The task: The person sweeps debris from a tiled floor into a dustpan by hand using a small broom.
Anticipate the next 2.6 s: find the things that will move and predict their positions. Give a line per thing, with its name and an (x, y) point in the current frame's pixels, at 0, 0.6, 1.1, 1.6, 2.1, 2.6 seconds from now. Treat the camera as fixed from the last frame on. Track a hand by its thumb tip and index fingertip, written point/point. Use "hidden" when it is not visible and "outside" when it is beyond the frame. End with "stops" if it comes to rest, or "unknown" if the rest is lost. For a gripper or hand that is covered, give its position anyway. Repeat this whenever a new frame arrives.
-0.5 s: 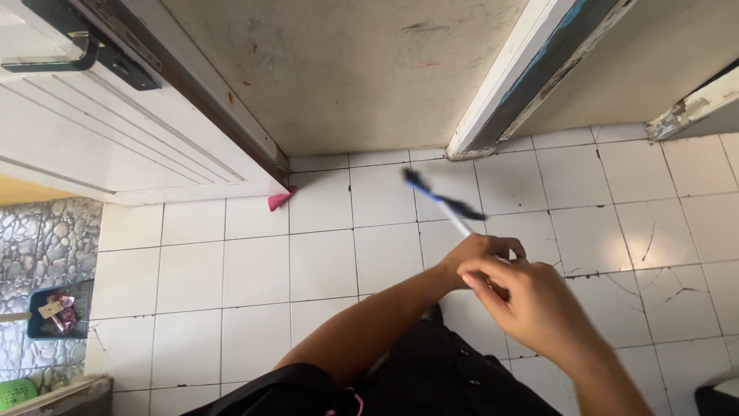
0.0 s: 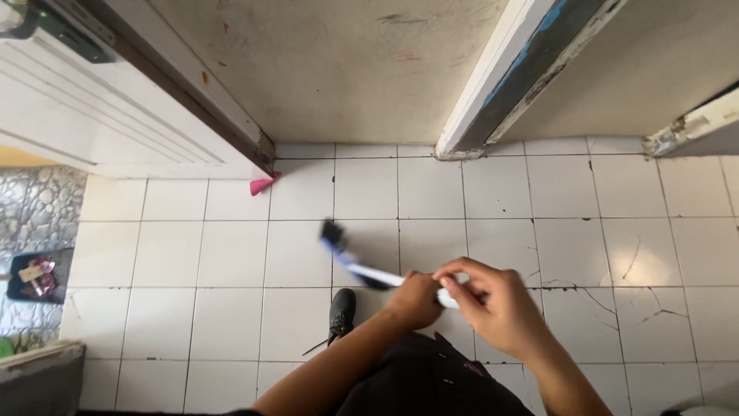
broom with white handle, blue head and black bristles: (372, 273) (405, 257) (370, 299) (318, 339) (318, 302) (291, 300)
left hand: (437, 303)/(442, 301) (486, 289)/(484, 274) (441, 317)/(436, 303) (380, 336)/(395, 310) (424, 321)/(436, 288) (381, 326)/(387, 319)
right hand: (448, 288)/(440, 281) (476, 307)/(469, 292) (432, 303)/(422, 306) (374, 312)/(367, 323) (446, 331)/(435, 328) (334, 332)/(329, 330)

